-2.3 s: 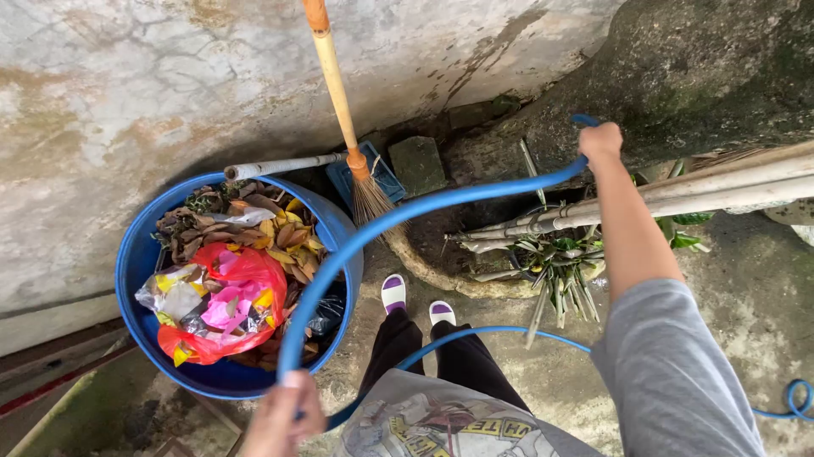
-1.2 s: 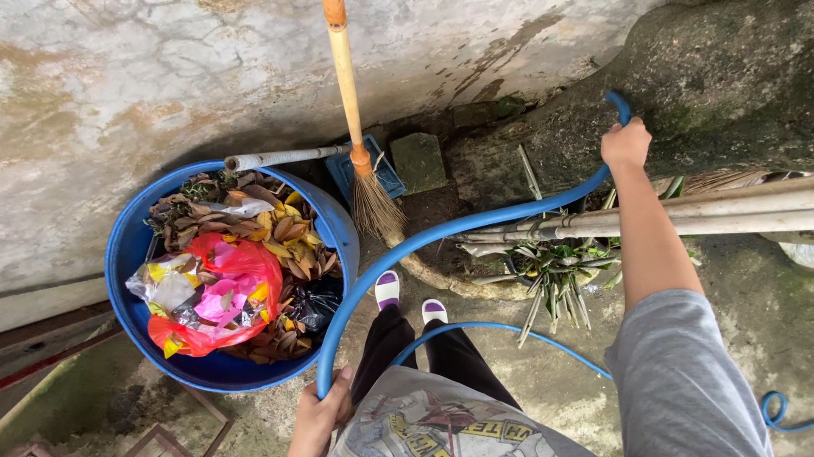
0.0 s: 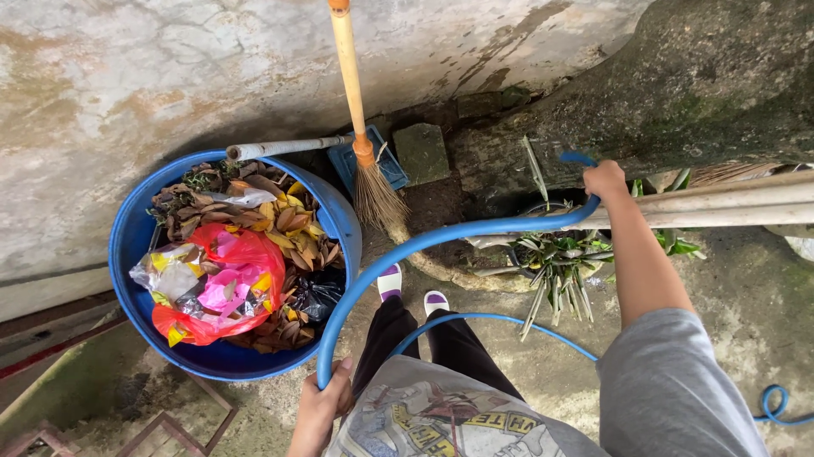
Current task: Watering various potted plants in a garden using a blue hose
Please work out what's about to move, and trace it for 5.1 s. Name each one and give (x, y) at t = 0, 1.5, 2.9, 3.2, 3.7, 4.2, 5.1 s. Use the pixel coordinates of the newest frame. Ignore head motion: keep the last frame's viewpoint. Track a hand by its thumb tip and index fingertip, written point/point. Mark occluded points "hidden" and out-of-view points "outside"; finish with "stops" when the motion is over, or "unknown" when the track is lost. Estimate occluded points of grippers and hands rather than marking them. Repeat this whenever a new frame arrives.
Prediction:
blue garden hose: (432, 236) (423, 236) (435, 230) (441, 231) (439, 221) (442, 215) (440, 223)
right hand: (589, 172)/(586, 183) (574, 149)/(576, 150) (591, 183)/(600, 184) (590, 174)/(606, 177) (589, 174)/(601, 177) (591, 179)/(599, 173) (599, 180)/(607, 183)

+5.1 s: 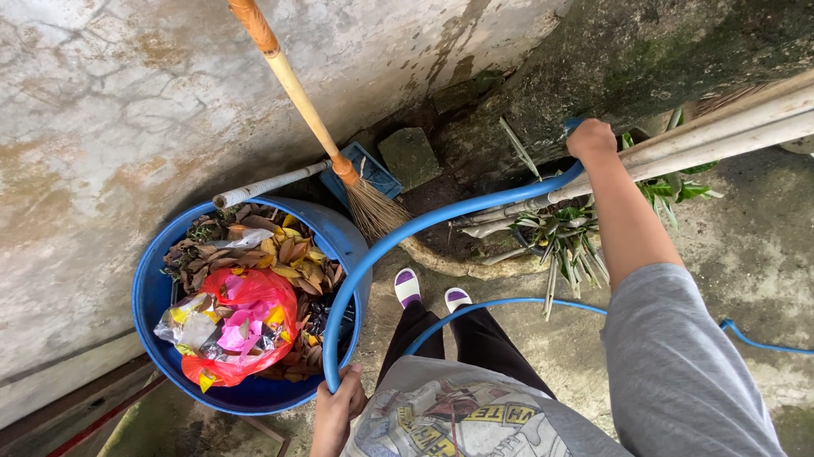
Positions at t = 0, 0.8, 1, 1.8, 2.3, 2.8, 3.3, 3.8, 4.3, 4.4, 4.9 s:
blue garden hose: (424, 221) (427, 225) (424, 222) (409, 229) (383, 230) (381, 232) (392, 232) (390, 231) (400, 214) (403, 218) (547, 271)
left hand: (360, 366)/(346, 392) (364, 368)/(352, 390) (363, 368)/(351, 391) (359, 371)/(346, 397) (351, 378)/(339, 408) (343, 378)/(331, 408) (344, 370)/(331, 404) (342, 369)/(330, 400) (358, 379)/(359, 394) (367, 389)/(367, 400) (399, 397)/(399, 407)
right hand: (577, 144)/(587, 144) (586, 135)/(598, 134) (579, 130)/(588, 132) (557, 158)/(553, 156) (509, 146)/(516, 151) (529, 156)/(528, 160) (534, 190)/(531, 197) (531, 202)/(532, 205) (529, 169)/(530, 172) (524, 160)/(523, 165) (531, 116)/(526, 118)

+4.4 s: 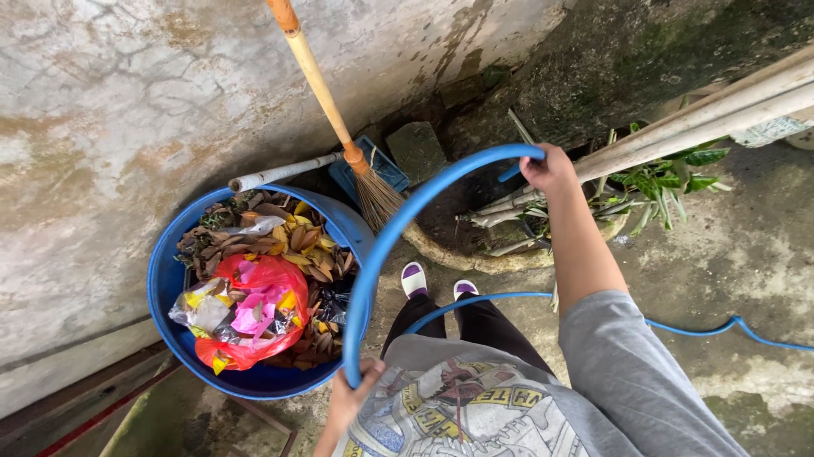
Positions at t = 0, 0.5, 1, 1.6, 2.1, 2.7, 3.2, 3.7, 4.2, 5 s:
blue garden hose: (417, 201) (562, 249) (629, 261) (699, 268) (677, 241) (464, 299) (513, 340) (531, 367) (529, 363) (516, 393)
left hand: (381, 369)/(381, 379) (413, 376)/(413, 385) (458, 348)/(444, 349) (534, 362)/(530, 351) (528, 368)/(508, 369) (371, 388)/(348, 405) (396, 375)/(381, 383) (420, 387)/(401, 394) (440, 439)/outside outside
right hand: (536, 145)/(535, 149) (546, 97)/(540, 100) (586, 109)/(580, 109) (604, 101)/(601, 78) (594, 75)/(593, 83) (531, 206)/(532, 210) (589, 257)/(586, 263) (604, 302)/(599, 304) (599, 303)/(595, 306) (578, 291)/(572, 295)

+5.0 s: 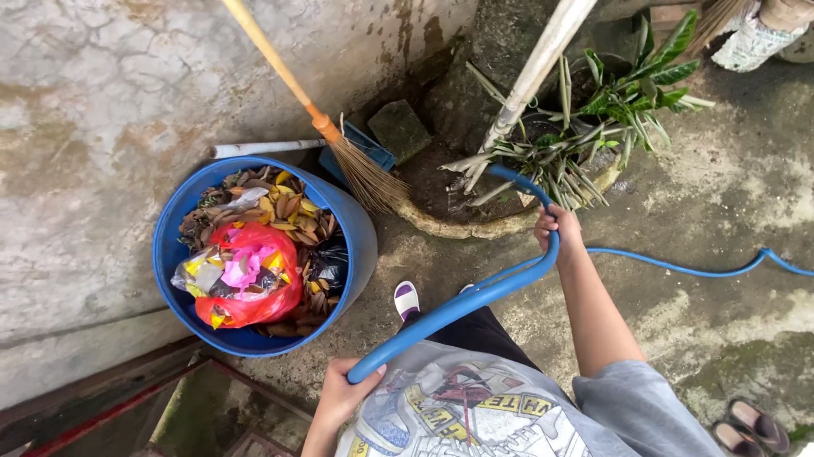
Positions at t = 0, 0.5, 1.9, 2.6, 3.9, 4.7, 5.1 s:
blue garden hose: (483, 296) (482, 284) (492, 328) (537, 351) (524, 366) (490, 349) (469, 334)
left hand: (386, 368)/(360, 391) (376, 362)/(372, 382) (348, 370)/(341, 379) (399, 365)/(378, 377) (398, 356)/(372, 371) (357, 356)/(330, 371) (338, 348)/(310, 358)
right hand: (546, 204)/(541, 209) (551, 185)/(545, 191) (564, 238)/(557, 240) (610, 255)/(602, 258) (588, 282)/(583, 285) (562, 244)/(554, 247) (540, 211)/(530, 213)

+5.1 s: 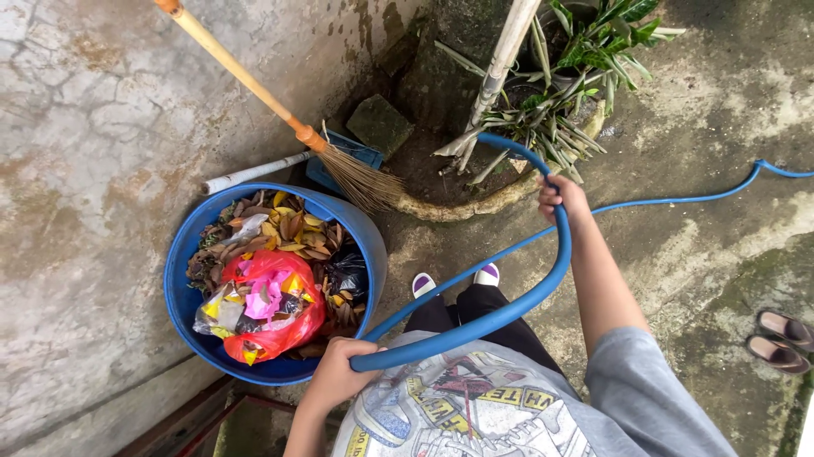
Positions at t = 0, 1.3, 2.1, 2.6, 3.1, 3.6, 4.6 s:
blue garden hose: (511, 312) (630, 304) (692, 284) (715, 267) (711, 294) (654, 343) outside
left hand: (388, 358)/(363, 375) (501, 340)/(479, 358) (577, 345)/(578, 363) (587, 348)/(592, 364) (601, 362)/(594, 388) outside outside
right hand: (546, 174)/(537, 179) (679, 183)/(668, 186) (706, 169)/(700, 174) (735, 164)/(734, 167) (692, 181)/(686, 186) (587, 223)/(584, 230) outside

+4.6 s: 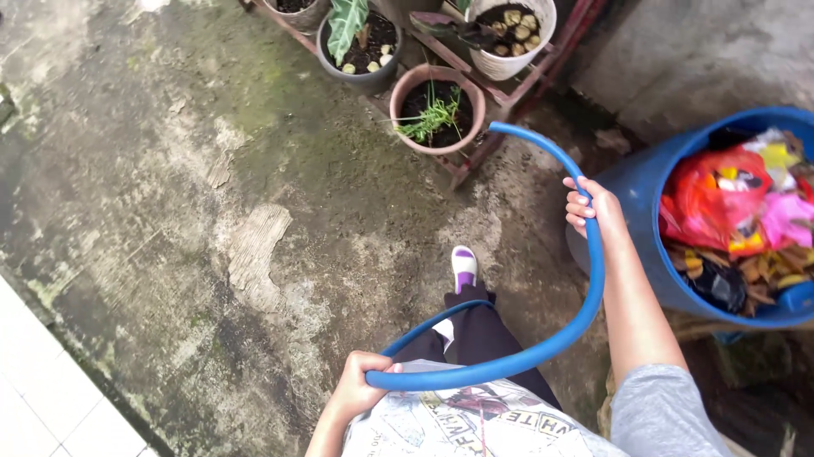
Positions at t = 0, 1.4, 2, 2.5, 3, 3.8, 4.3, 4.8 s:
blue garden hose: (547, 349) (550, 204) (409, 138) (326, 71) (358, 82) outside outside (65, 136)
left hand: (404, 367)/(369, 386) (408, 202)/(397, 226) (276, 154)/(268, 156) outside (204, 23)/(198, 25) outside unknown
right hand: (578, 178)/(566, 181) (547, 87)/(538, 96) (500, 95)/(492, 101) (478, 100)/(469, 102) (490, 112)/(482, 112) outside (256, 44)/(245, 43) (190, 241)/(188, 231)

